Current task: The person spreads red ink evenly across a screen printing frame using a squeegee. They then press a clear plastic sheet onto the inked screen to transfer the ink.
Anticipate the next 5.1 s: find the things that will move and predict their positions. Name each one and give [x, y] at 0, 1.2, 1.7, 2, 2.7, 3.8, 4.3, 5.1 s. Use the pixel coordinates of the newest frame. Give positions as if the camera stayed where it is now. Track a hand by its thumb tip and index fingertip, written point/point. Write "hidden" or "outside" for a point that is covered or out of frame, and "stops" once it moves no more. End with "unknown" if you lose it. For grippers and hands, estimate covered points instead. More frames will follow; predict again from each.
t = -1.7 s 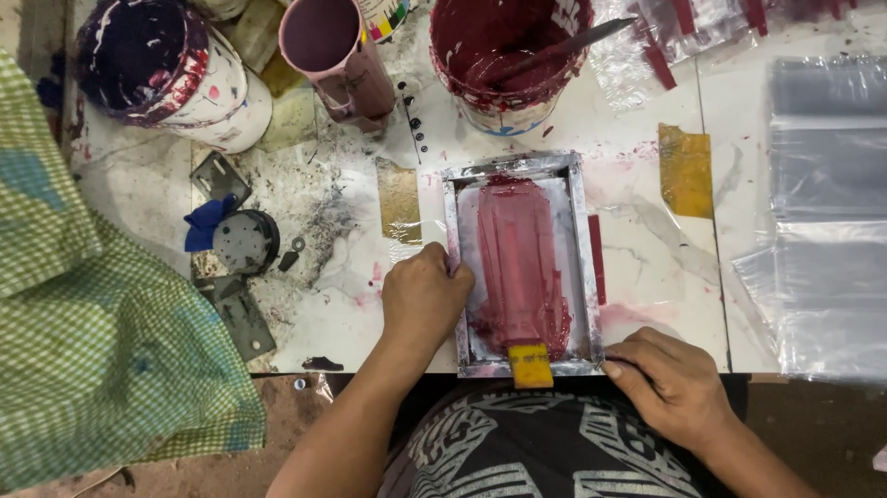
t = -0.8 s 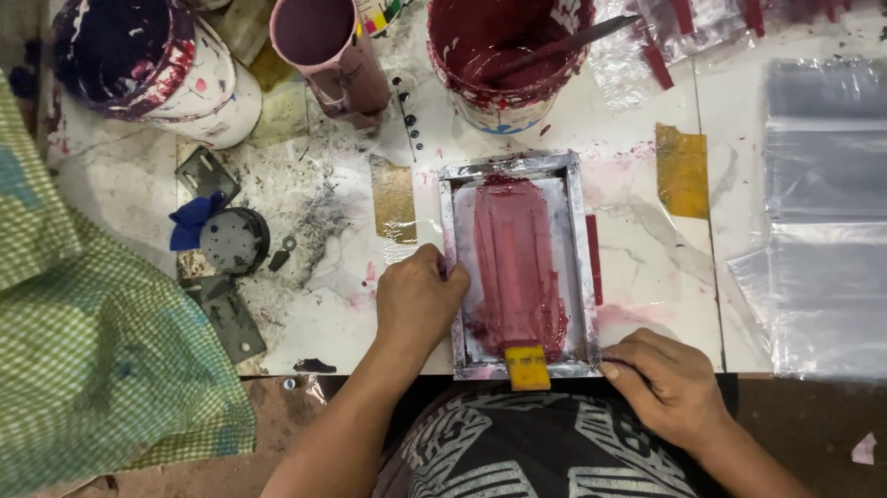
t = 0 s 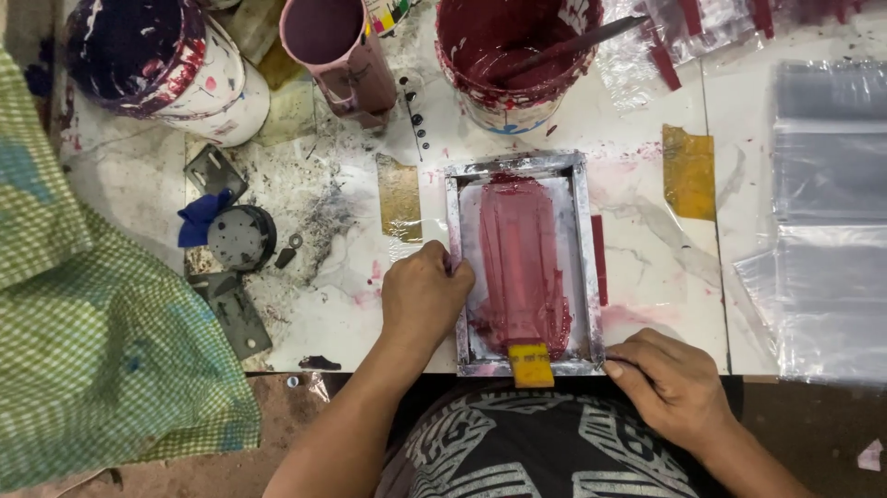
metal screen printing frame with red ink: [524, 266] [520, 271] [512, 277] [509, 284] [501, 286] [502, 283] stops
small yellow squeegee: [531, 365] [531, 365] [531, 365] [531, 365] [526, 347] [514, 194] [509, 205] [527, 263]
left hand: [459, 267]/[443, 284] [471, 275]/[455, 240] [505, 361]/[463, 271] [501, 389]/[461, 277] [490, 400]/[457, 287] stops
right hand: [608, 363]/[609, 355] [599, 355]/[600, 322] [593, 359]/[594, 322] [587, 365]/[591, 342] [541, 355]/[537, 349] [525, 201]/[520, 189] [513, 207]/[512, 200] [535, 271]/[527, 262]

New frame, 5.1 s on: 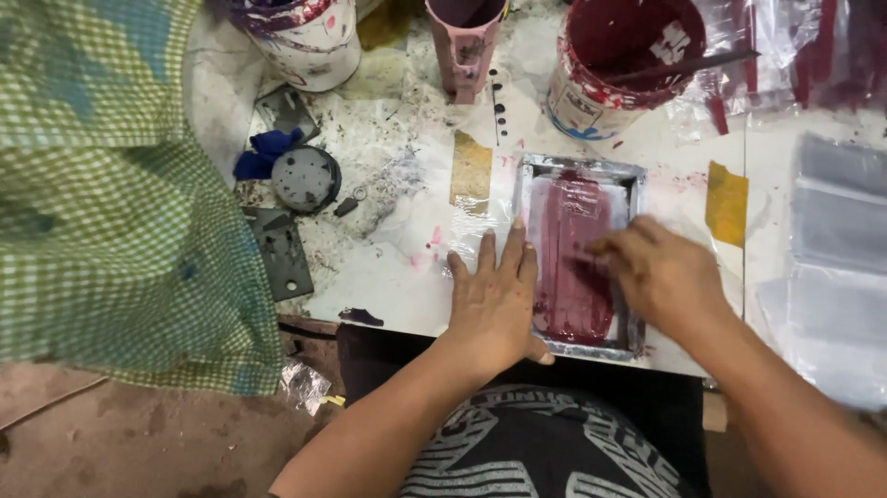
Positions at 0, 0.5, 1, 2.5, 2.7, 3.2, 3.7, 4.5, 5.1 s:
small yellow squeegee: [596, 250] [577, 319] [584, 311] [578, 187] [574, 263] [581, 194] [576, 285] [580, 302] [577, 201]
right hand: [604, 258]/[597, 249] [591, 325]/[587, 314] [596, 301]/[589, 312] [590, 197]/[589, 188] [594, 280]/[586, 274] [591, 196]/[591, 188] [593, 283]/[587, 277] [606, 309]/[592, 292] [585, 204]/[584, 193]

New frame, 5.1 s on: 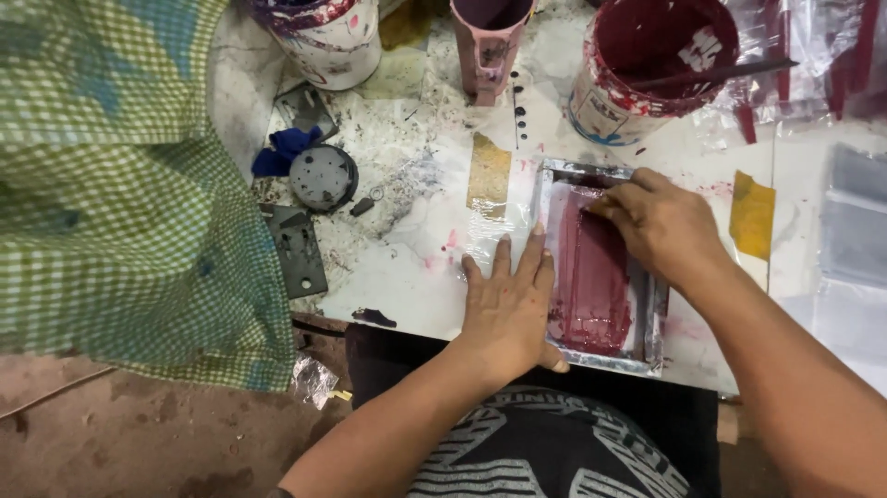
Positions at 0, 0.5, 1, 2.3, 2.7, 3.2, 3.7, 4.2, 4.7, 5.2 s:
small yellow squeegee: [595, 208] [609, 197] [587, 262] [602, 202] [595, 189] [586, 336] [606, 353] [614, 346] stops
left hand: [562, 372]/[546, 259] [560, 372]/[545, 259] [561, 371]/[545, 260] [565, 372]/[545, 253] [566, 372]/[546, 252] [564, 370]/[545, 254] [565, 370]/[547, 253] [549, 279]/[528, 226] [553, 262]/[525, 267] [548, 262]/[523, 269]
right hand: [603, 211]/[602, 199] [617, 201]/[620, 189] [600, 267]/[586, 260] [621, 204]/[610, 188] [608, 194]/[601, 184] [602, 352]/[585, 328] [600, 387]/[608, 331] [754, 321]/[760, 304] [737, 315]/[741, 301] [735, 312]/[734, 301]

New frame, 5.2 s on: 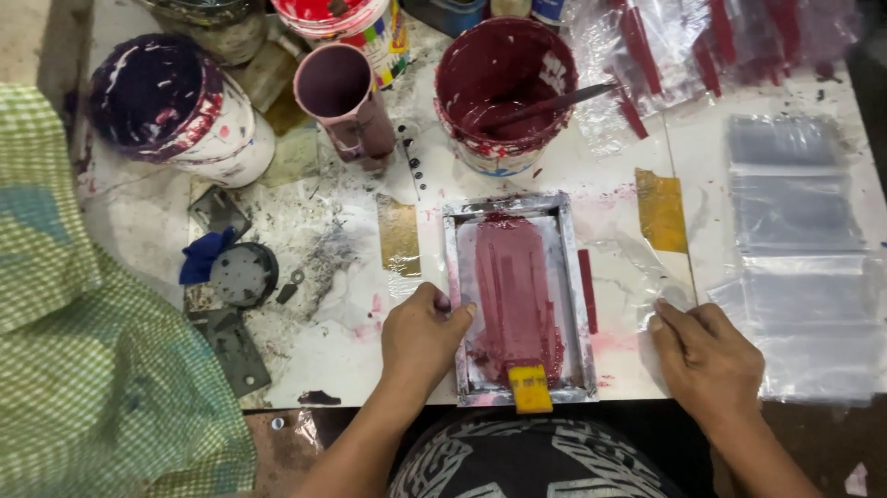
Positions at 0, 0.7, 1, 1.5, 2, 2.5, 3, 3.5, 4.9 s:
metal screen printing frame with red ink: [517, 299] [519, 299] [521, 299] [495, 299] [437, 303] [446, 304] [466, 303] [475, 302] [474, 300]
clear plastic sheet with red stripes: [597, 290] [596, 289] [598, 289] [586, 289] [567, 289] [580, 286] [583, 286] [589, 291] [580, 297]
left hand: [465, 308]/[444, 319] [461, 307]/[445, 326] [457, 305]/[444, 326] [432, 311]/[418, 325] [379, 318]/[370, 338] [386, 320]/[370, 342] [404, 317]/[391, 336] [413, 312]/[400, 328] [411, 312]/[399, 330]
right hand: [662, 315]/[659, 304] [661, 313]/[658, 303] [660, 312]/[659, 302] [662, 315]/[665, 303] [664, 327]/[675, 299] [675, 320]/[702, 301] [665, 313]/[665, 313] [671, 319]/[680, 308] [550, 411]/[549, 377]

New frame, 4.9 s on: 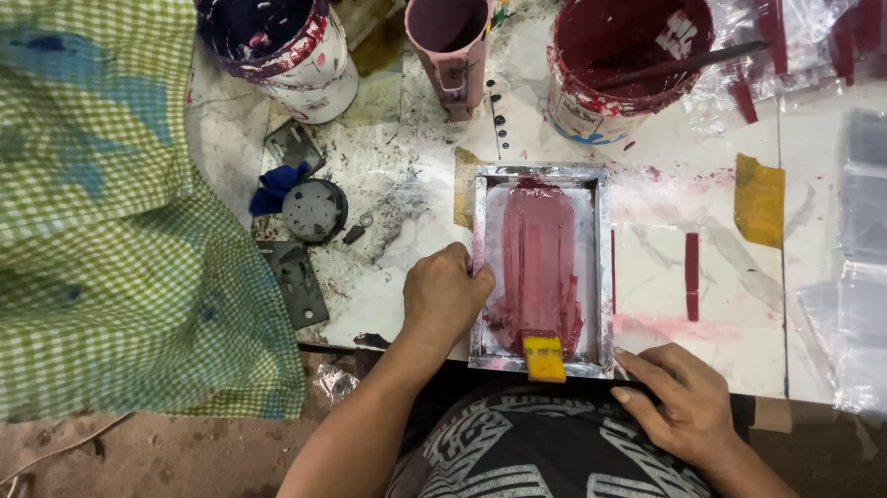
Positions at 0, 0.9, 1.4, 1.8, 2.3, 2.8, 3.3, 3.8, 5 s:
left hand: [480, 269]/[465, 285] [480, 269]/[462, 284] [479, 270]/[465, 284] [479, 270]/[461, 286] [481, 269]/[464, 286] [481, 269]/[465, 286] [480, 272]/[462, 288] [486, 271]/[463, 284] [516, 370]/[482, 272]
right hand: [616, 385]/[621, 351] [618, 384]/[622, 350] [617, 383]/[620, 351] [616, 383]/[620, 351] [618, 384]/[620, 352] [616, 383]/[620, 351] [617, 384]/[618, 354] [614, 382]/[609, 356] [598, 380]/[601, 357]

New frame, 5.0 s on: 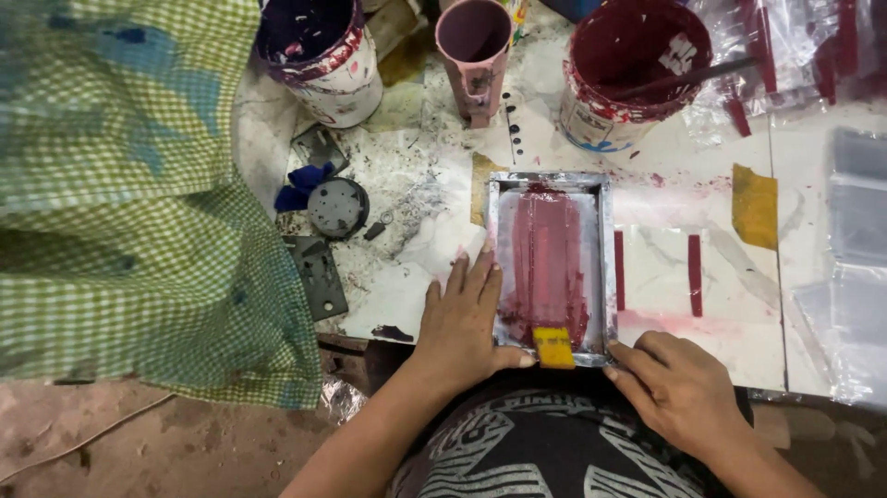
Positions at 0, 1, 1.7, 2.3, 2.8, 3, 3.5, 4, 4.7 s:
small yellow squeegee: [553, 347] [552, 295] [532, 192] [553, 272] [545, 201] [544, 200] [543, 223] [551, 299] [548, 200]
right hand: [610, 369]/[612, 347] [564, 309]/[567, 294] [542, 193]/[553, 196] [543, 277]/[550, 263] [554, 203]/[559, 198] [551, 198]/[557, 197] [552, 224]/[560, 224] [574, 300]/[573, 300] [552, 197]/[555, 191]

